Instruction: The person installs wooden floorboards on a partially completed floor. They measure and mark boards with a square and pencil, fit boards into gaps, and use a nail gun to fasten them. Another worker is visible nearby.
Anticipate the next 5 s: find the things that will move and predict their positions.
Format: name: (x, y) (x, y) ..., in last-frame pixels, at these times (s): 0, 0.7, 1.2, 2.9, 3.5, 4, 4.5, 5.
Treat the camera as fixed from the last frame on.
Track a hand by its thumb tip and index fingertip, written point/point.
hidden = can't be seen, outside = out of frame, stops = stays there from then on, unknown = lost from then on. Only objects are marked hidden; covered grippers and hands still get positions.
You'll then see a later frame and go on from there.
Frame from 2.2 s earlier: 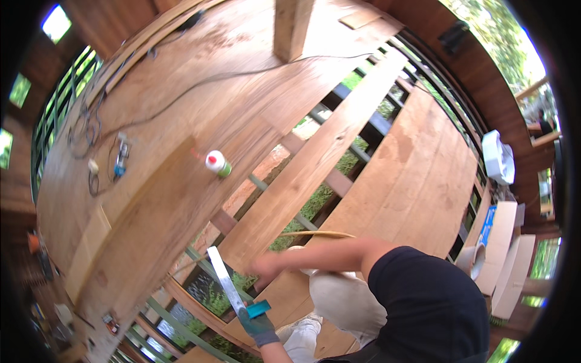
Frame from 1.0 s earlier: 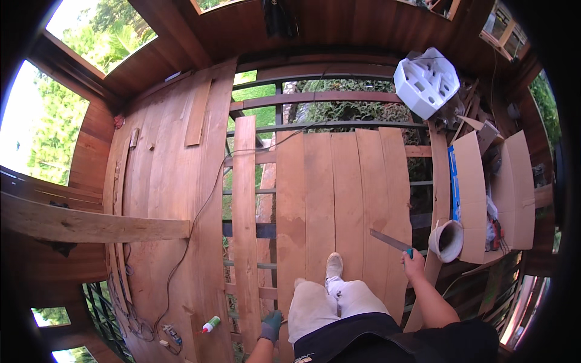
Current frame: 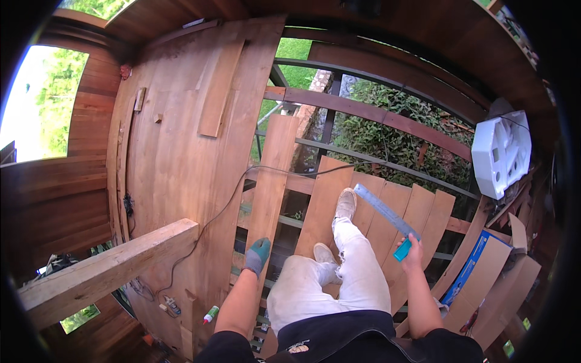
steel try square with teal handle: (391, 216) (355, 143) (291, 126) (282, 126) stops
long wooden floorboard with dark knot: (268, 200) (269, 157) (282, 160) (276, 162) stops
left hand: (268, 241)/(268, 240) (292, 125)/(283, 116) (282, 130)/(272, 123) (267, 124)/(268, 124) (268, 125)/(266, 130) stops
right hand: (410, 235)/(409, 235) (376, 153)/(375, 155) (311, 127)/(309, 129) (299, 126)/(299, 128) stops

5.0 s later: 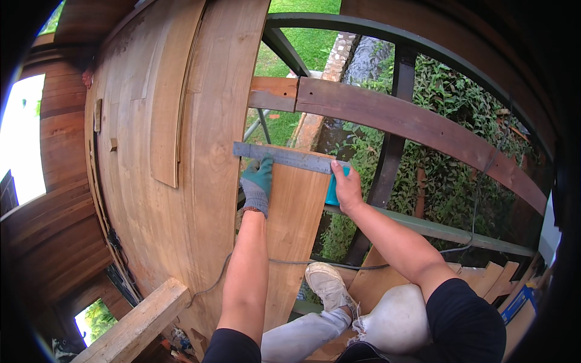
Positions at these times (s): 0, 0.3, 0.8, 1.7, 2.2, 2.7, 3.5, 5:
left hand: (267, 156)/(271, 159) (266, 155)/(271, 160) (270, 158)/(270, 166) (275, 159)/(274, 172) (268, 154)/(269, 165) (273, 161)/(272, 170) stops
right hand: (334, 162)/(332, 164) (333, 163)/(331, 165) (333, 167)/(333, 166) (336, 171)/(337, 170) (332, 165)/(334, 164) (337, 172)/(339, 178) stops

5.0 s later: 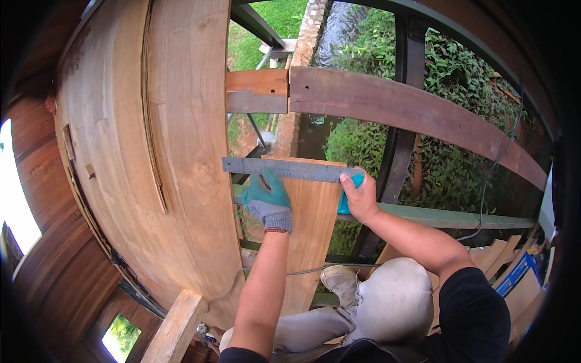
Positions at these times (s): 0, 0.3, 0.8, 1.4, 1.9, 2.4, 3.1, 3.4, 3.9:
steel try square with teal handle: (298, 171) (297, 171) (299, 171) (302, 165) (301, 167) (301, 167) (298, 167) (299, 166) (423, 146)
long wooden floorboard with dark knot: (304, 257) (302, 256) (310, 256) (318, 241) (313, 245) (309, 243) (312, 240) (313, 236) (313, 202)
left hand: (268, 171)/(268, 179) (267, 171)/(269, 182) (269, 172)/(266, 179) (269, 166)/(265, 177) (270, 167)/(267, 179) (269, 166)/(266, 176) (270, 166)/(267, 177) (271, 164)/(267, 175) (288, 156)/(258, 143)
right hand: (341, 177)/(345, 180) (341, 177)/(341, 179) (344, 178)/(347, 181) (346, 196)/(344, 198) (345, 195)/(345, 201) (343, 193)/(347, 201) (335, 167)/(338, 173) (335, 165)/(338, 171) (458, 189)/(449, 190)

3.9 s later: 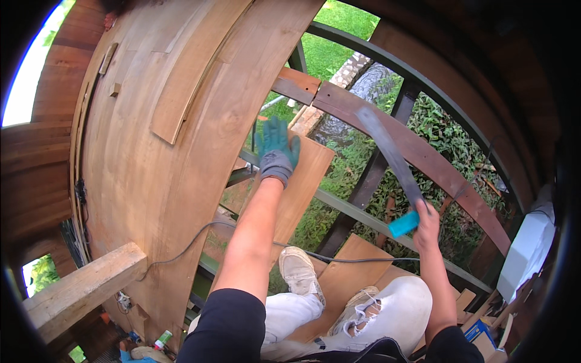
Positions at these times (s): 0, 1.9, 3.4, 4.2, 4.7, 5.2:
steel try square with teal handle: (397, 163) outside outside outside (266, 349) (266, 362)
long wooden floorboard with dark knot: (283, 222) (239, 273) stops
yellow air hose: hidden outside outside outside (229, 354) outside
left hand: (298, 139)/(281, 122) outside outside outside (222, 355)/(220, 352) (222, 359)/(222, 356)
right hand: (419, 200)/(412, 204) outside outside outside (289, 353)/(292, 351) (225, 340)/(229, 336)

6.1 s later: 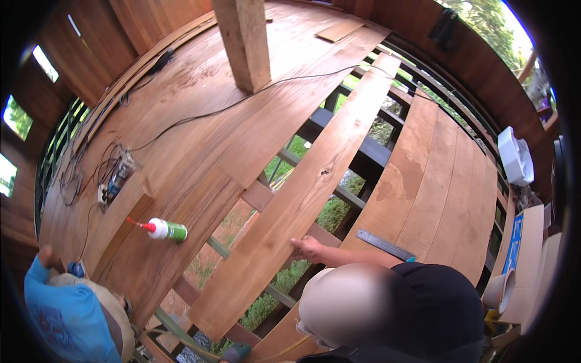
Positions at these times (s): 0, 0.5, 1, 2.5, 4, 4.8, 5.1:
long wooden floorboard with dark knot: (313, 180) (316, 174) (313, 175) (269, 199) (308, 155) (239, 234) (262, 207)
yellow air hose: (272, 354) (257, 335) stops
left hand: (252, 349)/(249, 349) (217, 329)/(220, 330) (194, 321)/(198, 318) (209, 298)/(204, 301) (205, 301)/(191, 311) (237, 294)/(217, 298) (213, 300)/(200, 304)
right hand: (292, 238)/(289, 242) (302, 228)/(304, 234) (307, 212)/(307, 217) (317, 169)/(315, 171) (303, 197)/(311, 196) (313, 224)/(311, 204) (305, 202)/(311, 197)

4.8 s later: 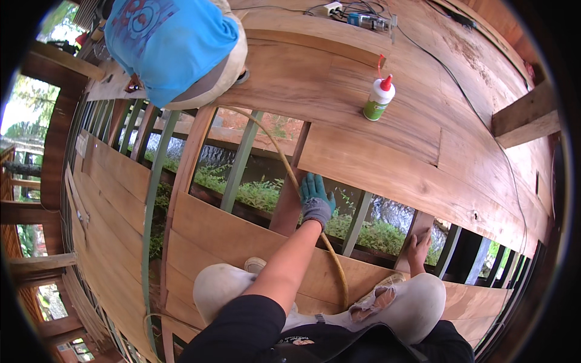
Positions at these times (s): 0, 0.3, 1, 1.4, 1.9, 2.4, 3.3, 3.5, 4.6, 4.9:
long wooden floorboard with dark knot: (445, 195) (446, 195) (440, 192) (438, 192) (446, 186) (469, 205) stops
left hand: (329, 193)/(316, 174) (308, 170)/(296, 157) (298, 163)/(298, 157) (296, 162)/(293, 158) (291, 165)/(288, 158) (275, 198)/(271, 196) outside outside outside outside
right hand: (414, 236)/(431, 228) (428, 220)/(430, 223) (442, 215)/(438, 213) (443, 215)/(438, 213) (433, 212)/(430, 214) (396, 267)/(393, 270) outside outside outside outside

